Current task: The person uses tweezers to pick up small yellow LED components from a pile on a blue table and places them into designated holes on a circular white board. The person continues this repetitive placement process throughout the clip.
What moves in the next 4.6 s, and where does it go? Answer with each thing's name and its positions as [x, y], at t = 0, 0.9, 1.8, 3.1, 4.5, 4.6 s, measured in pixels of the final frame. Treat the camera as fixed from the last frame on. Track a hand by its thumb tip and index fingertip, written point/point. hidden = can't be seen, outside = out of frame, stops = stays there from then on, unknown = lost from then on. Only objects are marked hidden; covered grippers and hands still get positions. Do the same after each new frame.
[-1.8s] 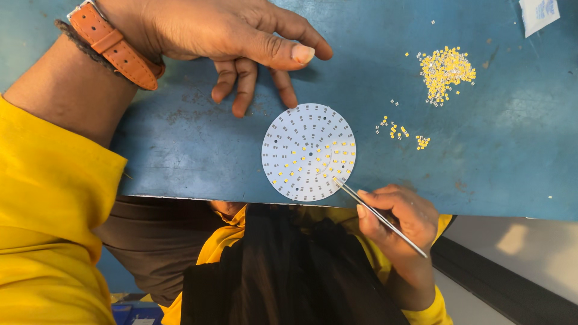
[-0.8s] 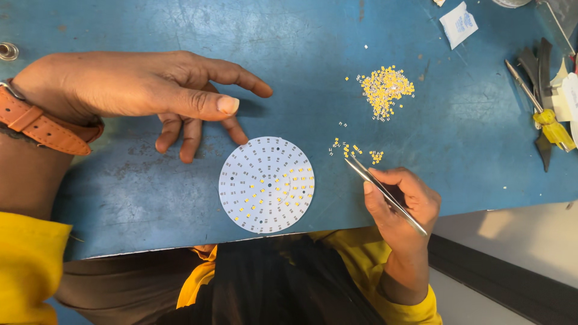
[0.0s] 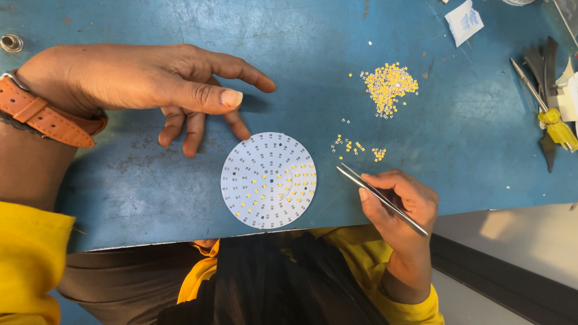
metal tweezers: [383, 200] [388, 198] [363, 236] [392, 198] [366, 226] [378, 227]
left hand: [235, 104]/[272, 85] [237, 102]/[268, 84] [243, 95]/[266, 75] [234, 108]/[269, 88] [245, 97]/[265, 77] [245, 97]/[268, 80]
right hand: [360, 187]/[368, 176] [365, 188]/[374, 176] [337, 224]/[347, 218] [372, 183]/[378, 175] [347, 219]/[354, 209] [354, 217]/[361, 206]

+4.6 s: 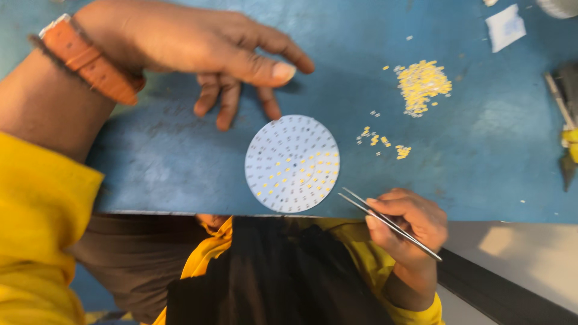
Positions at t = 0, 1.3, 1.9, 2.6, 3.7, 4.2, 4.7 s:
metal tweezers: [391, 225] [416, 187] [366, 206] [335, 198] [392, 177] [389, 176] [337, 194]
left hand: [283, 77]/[301, 65] [265, 91]/[294, 74] [292, 73]/[309, 64] [299, 70]/[308, 63] [279, 84]/[307, 71] [278, 87]/[306, 73] [295, 71]/[308, 63]
right hand: [367, 212]/[376, 201] [399, 175]/[408, 164] [344, 188]/[353, 182] [313, 182]/[324, 177] [373, 159]/[386, 152] [369, 160]/[383, 150] [313, 179]/[325, 172]

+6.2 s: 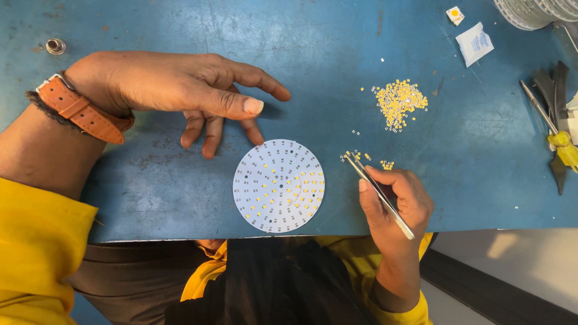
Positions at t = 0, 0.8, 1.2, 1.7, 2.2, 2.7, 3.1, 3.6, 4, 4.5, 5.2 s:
metal tweezers: [380, 196] [327, 211] [330, 196] [383, 196] [398, 196] [385, 193] [336, 205] [318, 194] [395, 181] [402, 195] [397, 192]
left hand: [257, 111]/[287, 94] [269, 101]/[292, 89] [274, 94]/[291, 85] [276, 94]/[289, 84] [259, 109]/[290, 93] [260, 113]/[287, 90] [272, 99]/[292, 86] [274, 94]/[286, 83] [268, 105]/[288, 88] [257, 112]/[287, 95] [256, 114]/[288, 96]
right hand: [360, 178]/[371, 170] [304, 202]/[311, 190] [304, 192]/[310, 176] [355, 182]/[362, 172] [377, 181]/[381, 175] [364, 182]/[372, 169] [314, 195]/[319, 184] [292, 187]/[299, 174] [374, 166]/[378, 159] [383, 177]/[389, 173] [377, 180]/[384, 171]

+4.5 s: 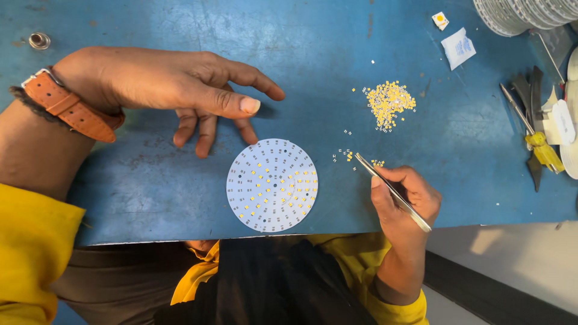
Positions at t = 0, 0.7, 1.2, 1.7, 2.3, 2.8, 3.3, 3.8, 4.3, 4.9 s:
metal tweezers: [393, 192] [388, 190] [423, 185] [375, 221] [339, 249] [387, 231] [404, 153] [385, 222] [384, 208] [368, 211]
round white LED circuit board: [272, 185] [272, 185] [272, 185] [272, 185] [272, 185] [271, 184] [253, 123] [259, 167] [267, 177] [267, 177]
left hand: [252, 110]/[280, 94] [251, 111]/[282, 95] [254, 110]/[284, 96] [272, 91]/[276, 76] [268, 93]/[270, 73] [256, 86]/[275, 80] outside [230, 64]/[253, 64] [226, 77]/[248, 69] [236, 69]/[255, 64]
right hand: [374, 176]/[379, 171] [368, 179]/[375, 169] [435, 184]/[422, 188] [352, 211]/[356, 203] [321, 231]/[329, 225] [407, 245]/[392, 250] [415, 158]/[399, 158] [366, 207]/[372, 199] [365, 190]/[373, 182] [343, 208]/[348, 195]

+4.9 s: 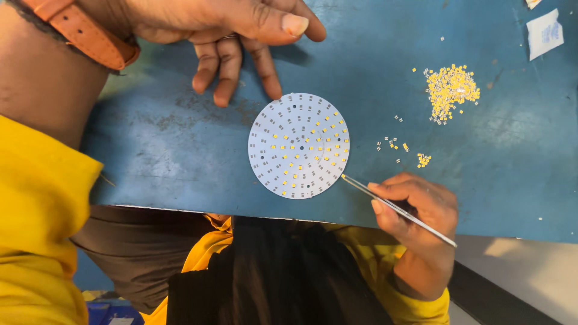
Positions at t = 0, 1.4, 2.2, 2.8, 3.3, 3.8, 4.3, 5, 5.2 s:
metal tweezers: [399, 210] [428, 196] [402, 203] [350, 213] [401, 211] [411, 197] [351, 206] [412, 216] [413, 209]
left hand: [287, 33]/[301, 30] [287, 60]/[315, 49] [323, 70]/[329, 59] [336, 76]/[340, 69] [323, 86]/[337, 73] [311, 93]/[330, 75] [326, 80]/[336, 71] [314, 91]/[333, 71] [308, 96]/[333, 75]
right hand: [372, 203]/[379, 190] [408, 182]/[415, 172] [383, 186]/[384, 177] [329, 196]/[341, 187] [383, 186]/[393, 180] [398, 178]/[407, 173] [329, 184]/[341, 177] [393, 188]/[403, 183] [398, 186]/[407, 180]

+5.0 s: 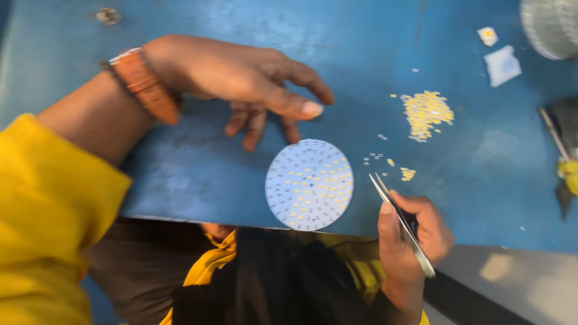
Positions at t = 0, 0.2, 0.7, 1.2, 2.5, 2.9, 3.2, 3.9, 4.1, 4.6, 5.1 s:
metal tweezers: [402, 225] [403, 220] [411, 211] [425, 185] [424, 213] [412, 212] [415, 212] [381, 234] [377, 243] [432, 224] [419, 229]
left hand: [309, 114]/[325, 98] [304, 118]/[325, 101] [301, 119]/[323, 102] [312, 117]/[326, 101] [307, 116]/[323, 98] [302, 121]/[322, 101] [301, 120]/[321, 103] [316, 109]/[324, 95] [317, 109]/[321, 92] [302, 118]/[321, 99] [292, 119]/[317, 104]
right hand: [384, 199]/[393, 195] [389, 198]/[397, 193] [395, 189]/[401, 187] [440, 191]/[422, 193] [410, 189]/[418, 186] [397, 193]/[408, 188] [399, 193]/[409, 189] [357, 224]/[363, 213] [352, 227]/[361, 221] [413, 201]/[421, 198] [403, 207]/[410, 205]

